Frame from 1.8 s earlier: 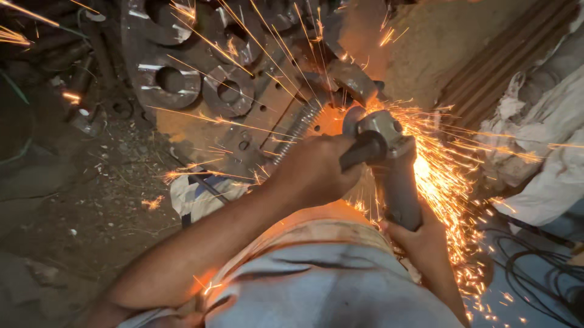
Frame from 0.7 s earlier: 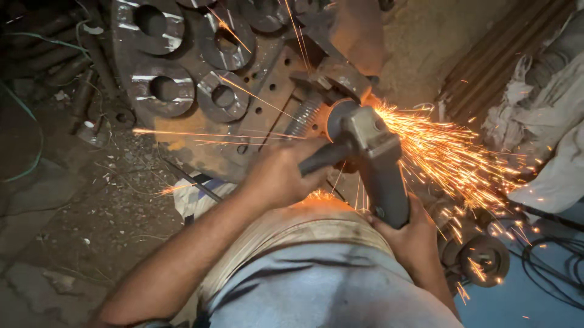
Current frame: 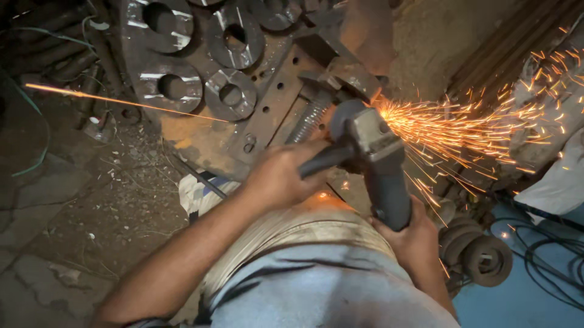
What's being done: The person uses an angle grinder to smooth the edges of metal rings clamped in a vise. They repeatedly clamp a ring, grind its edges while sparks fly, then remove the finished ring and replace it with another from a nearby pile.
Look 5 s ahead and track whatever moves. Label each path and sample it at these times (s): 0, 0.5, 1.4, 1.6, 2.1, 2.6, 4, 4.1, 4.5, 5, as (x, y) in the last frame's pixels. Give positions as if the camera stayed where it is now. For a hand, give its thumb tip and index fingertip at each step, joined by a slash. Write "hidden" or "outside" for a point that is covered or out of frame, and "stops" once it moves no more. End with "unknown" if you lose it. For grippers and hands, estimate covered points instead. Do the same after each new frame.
angle grinder: (381, 162) (380, 165) (378, 160) (396, 172) (427, 204) (471, 204) (390, 67) stops
thin steel handle rod: (201, 179) (201, 179) (201, 179) (201, 179) hidden hidden hidden hidden hidden (244, 212)
left hand: (333, 178)/(333, 150) (326, 181)/(329, 151) (320, 171)/(317, 148) (347, 167)/(336, 153) (379, 182)/(360, 171) (394, 174)/(393, 129) (247, 191)/(223, 182) (252, 192)/(228, 181) (231, 192)/(223, 162) (214, 155)/(209, 131)
right hand: (373, 222)/(408, 196) (371, 224)/(403, 199) (362, 213)/(392, 192) (376, 217)/(402, 193) (411, 245)/(411, 211) (425, 218)/(422, 173) (373, 117)/(378, 111) (344, 156)/(349, 145) (250, 209)/(258, 185) (289, 202)/(297, 196)

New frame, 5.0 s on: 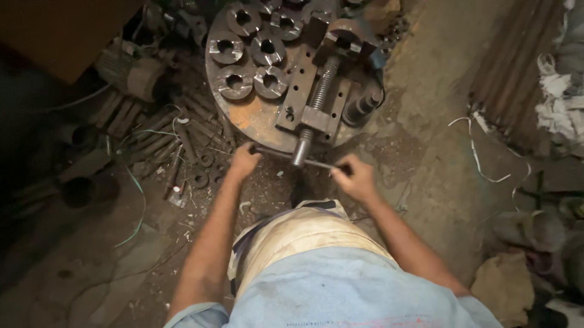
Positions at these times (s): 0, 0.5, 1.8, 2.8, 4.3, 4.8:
metal ring with rust patch: (347, 34) (347, 34) (347, 34) (347, 34) (333, 25) (339, 103)
thin steel handle rod: (294, 158) (350, 172) (326, 155) hidden hidden hidden
left hand: (266, 149)/(260, 136) (304, 168)/(290, 142) (293, 152)/(278, 143) (231, 289)/(228, 302) (172, 260)/(165, 267) (281, 169)/(284, 157)
right hand: (333, 169)/(338, 163) (388, 178)/(391, 173) (349, 142)/(332, 129) (300, 206)/(304, 202) (333, 36)/(345, 19) (370, 91)/(364, 96)

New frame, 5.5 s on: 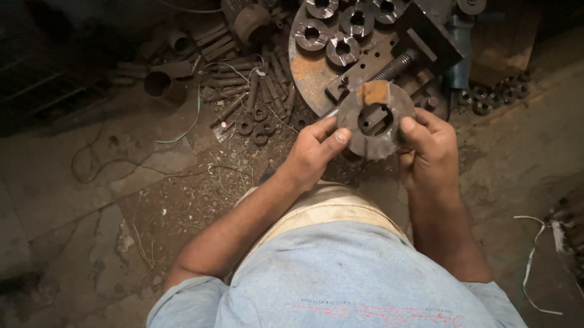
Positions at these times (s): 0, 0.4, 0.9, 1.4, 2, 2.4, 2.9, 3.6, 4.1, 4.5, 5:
metal ring with rust patch: (375, 119) (379, 127) (385, 116) (450, 33) (448, 24) (438, 36) stops
thin steel handle rod: hidden hidden hidden hidden hidden hidden (310, 140) (356, 173) (323, 129) (319, 113) (338, 112)
left hand: (345, 133)/(359, 125) (349, 139)/(360, 127) (366, 125)/(356, 109) (300, 108)/(300, 101) (273, 144)/(270, 144) (279, 144)/(276, 145) (313, 133)/(316, 150) (344, 171)/(346, 166) (326, 139)/(318, 124) (323, 103)/(315, 95) (357, 126)/(355, 114)
right hand: (408, 120)/(394, 113) (408, 132)/(395, 118) (394, 134)/(406, 90) (446, 47)/(474, 29) (445, 34)/(472, 18) (435, 47)/(463, 31) (436, 44)/(458, 29) (487, 116)/(502, 98) (391, 196)/(402, 182) (389, 183)/(399, 166) (395, 185)/(407, 169)

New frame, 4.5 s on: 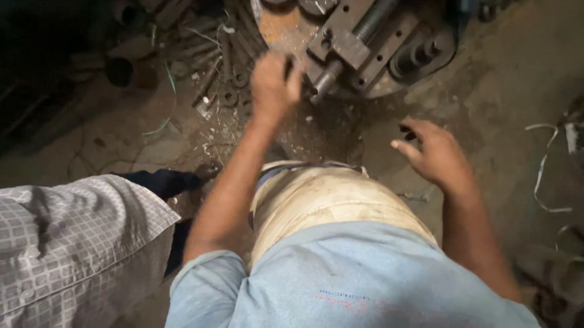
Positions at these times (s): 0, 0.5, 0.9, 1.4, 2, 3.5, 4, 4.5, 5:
thin steel handle rod: (301, 80) (323, 82) (350, 117) (352, 121) (343, 147) (387, 145) (306, 69) (288, 54) (303, 91)
screw vise: (367, 27) (367, 27) (367, 27) (381, 12) (383, 34) (376, 23) stops
left hand: (303, 66)/(293, 59) (349, 95)/(344, 80) (389, 154)/(394, 136) (340, 84)/(331, 69) (336, 116)/(323, 112) (286, 82)/(279, 62) (309, 62)/(310, 48) (310, 78)/(309, 75) (283, 103)/(270, 57)
right hand: (394, 145)/(404, 121) (401, 146)/(413, 124) (422, 135)/(434, 114) (375, 143)/(382, 141) (355, 166)/(360, 154) (392, 179)/(402, 173) (358, 38)/(366, 0) (440, 128)/(453, 116) (456, 154)/(466, 148)

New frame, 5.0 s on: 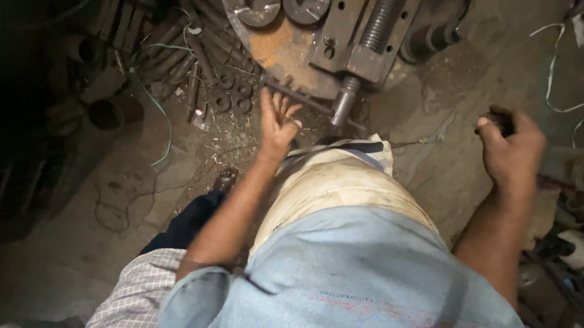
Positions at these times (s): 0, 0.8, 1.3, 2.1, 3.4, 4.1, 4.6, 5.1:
angle grinder: outside outside outside (519, 124) (483, 7) (474, 6) (502, 55) (478, 18)
left hand: (294, 122)/(264, 78) (328, 128)/(308, 103) (290, 123)/(261, 109) (456, 116)/(463, 78) outside outside (437, 37)/(429, 26) (425, 8)/outside
right hand: (484, 124)/(492, 113) outside outside (539, 187)/(484, 162) (475, 85)/(512, 62) (472, 98)/(501, 78) (499, 119)/(547, 95) (478, 99)/(515, 74)

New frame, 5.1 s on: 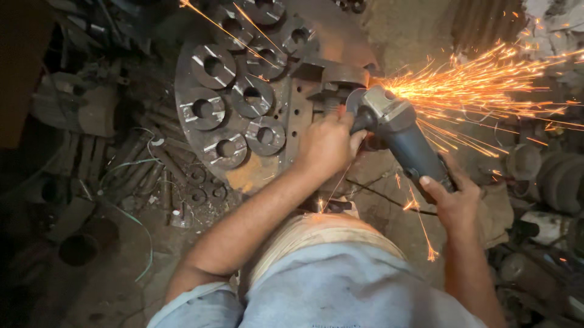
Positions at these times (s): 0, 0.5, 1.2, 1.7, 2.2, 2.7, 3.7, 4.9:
angle grinder: (403, 137) (399, 132) (395, 134) (394, 134) (379, 134) (369, 132) (396, 142) (392, 138)
left hand: (363, 135)/(348, 118) (364, 131)/(344, 124) (357, 127)/(341, 118) (360, 121)/(346, 101) (340, 131)/(323, 124) (328, 128)/(311, 125) (358, 133)/(339, 123) (354, 128)/(336, 120)
right hand: (423, 180)/(442, 155) (427, 180)/(437, 156) (419, 179)/(434, 156) (417, 176)/(429, 155) (400, 181)/(418, 154) (390, 181)/(402, 155) (410, 185)/(430, 163) (411, 188)/(416, 164)

